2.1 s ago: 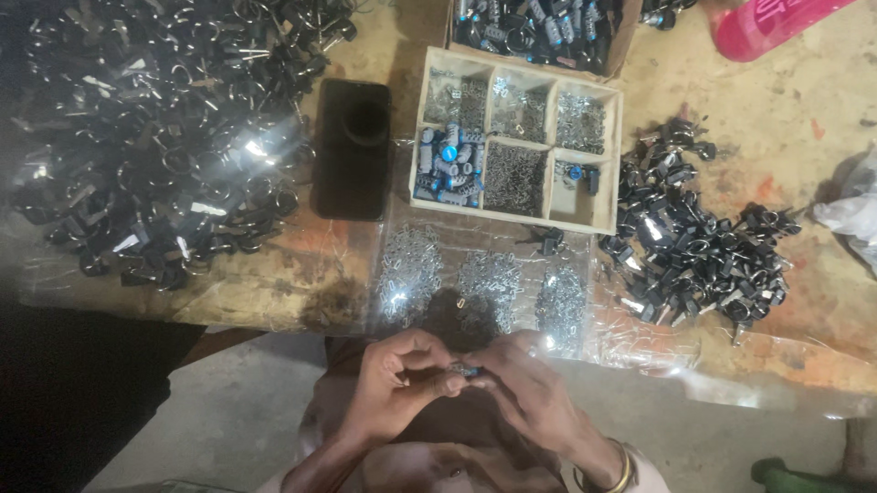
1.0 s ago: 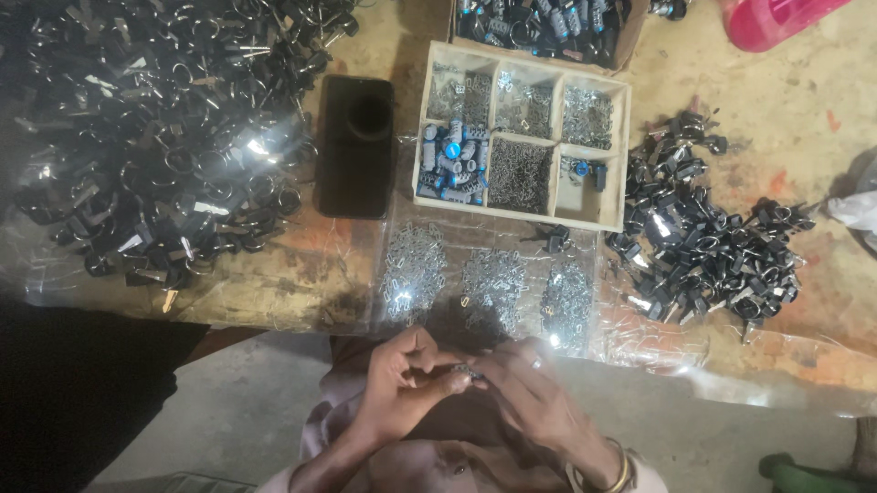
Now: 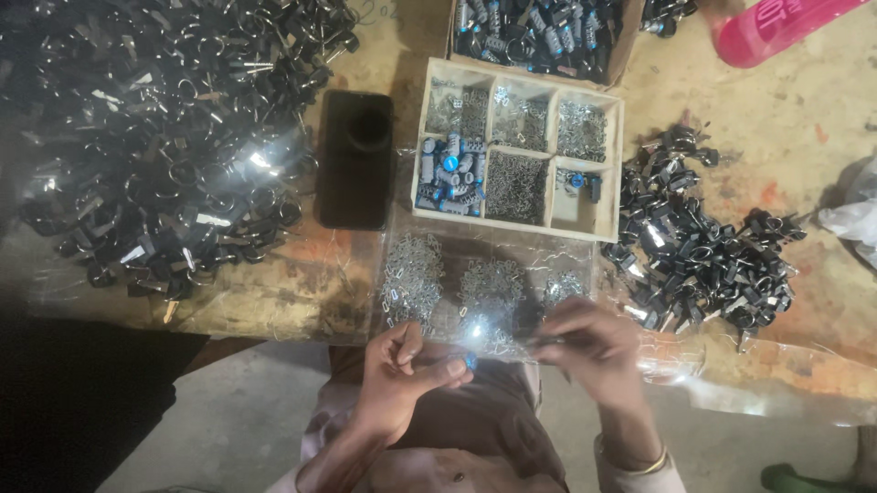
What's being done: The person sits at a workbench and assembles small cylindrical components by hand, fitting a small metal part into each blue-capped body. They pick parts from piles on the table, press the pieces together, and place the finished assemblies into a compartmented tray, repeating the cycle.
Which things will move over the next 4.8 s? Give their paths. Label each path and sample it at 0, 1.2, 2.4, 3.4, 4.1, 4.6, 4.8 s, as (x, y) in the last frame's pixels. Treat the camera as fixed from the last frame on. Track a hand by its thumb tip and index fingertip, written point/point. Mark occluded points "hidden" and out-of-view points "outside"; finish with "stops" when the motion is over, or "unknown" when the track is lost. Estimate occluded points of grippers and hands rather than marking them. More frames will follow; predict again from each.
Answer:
blue-capped lock cylinder: (465, 363) outside hidden hidden hidden hidden hidden
black-headed keys on a ring: (539, 340) (824, 42) hidden hidden hidden hidden hidden
blue-capped lock cylinder: hidden hidden hidden (557, 163) (502, 179) (499, 199) (498, 205)
black-headed keys on a ring: hidden hidden (609, 267) (566, 246) (552, 251) hidden hidden
left hand: (454, 364)/(407, 361) (456, 391)/(431, 371) (537, 207)/(544, 194) (556, 152)/(564, 144) (496, 195)/(504, 171) (494, 216)/(495, 190) (494, 218)/(493, 197)
right hand: (546, 346)/(552, 333) (800, 68)/(784, 70) (631, 272)/(650, 276) (560, 247)/(565, 236) (527, 189)/(527, 175) (524, 195)/(519, 196) (518, 199)/(509, 199)

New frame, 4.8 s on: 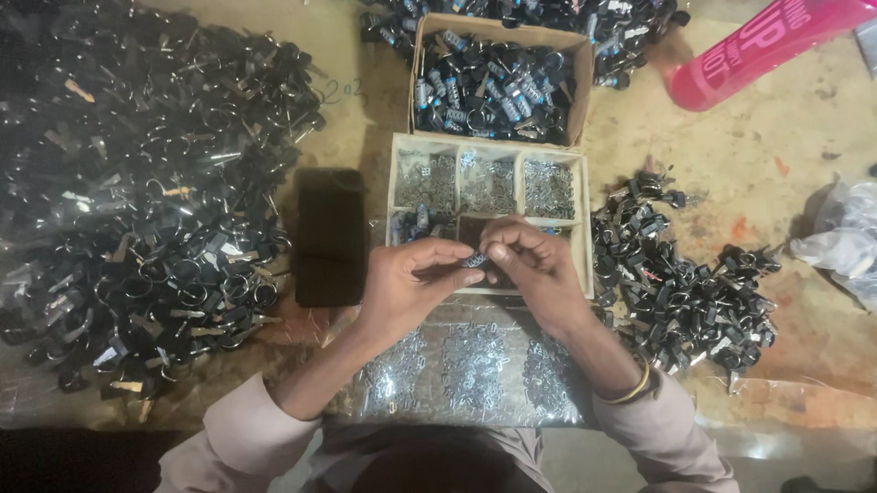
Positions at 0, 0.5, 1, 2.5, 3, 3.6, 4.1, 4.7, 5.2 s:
right hand: (493, 253)/(485, 253) (495, 258)/(491, 250) (491, 256)/(488, 253) (491, 262)/(481, 258) (489, 268)/(476, 263) (499, 257)/(497, 245) (499, 244)/(503, 238) (494, 255)/(490, 247) (501, 249)/(500, 239)

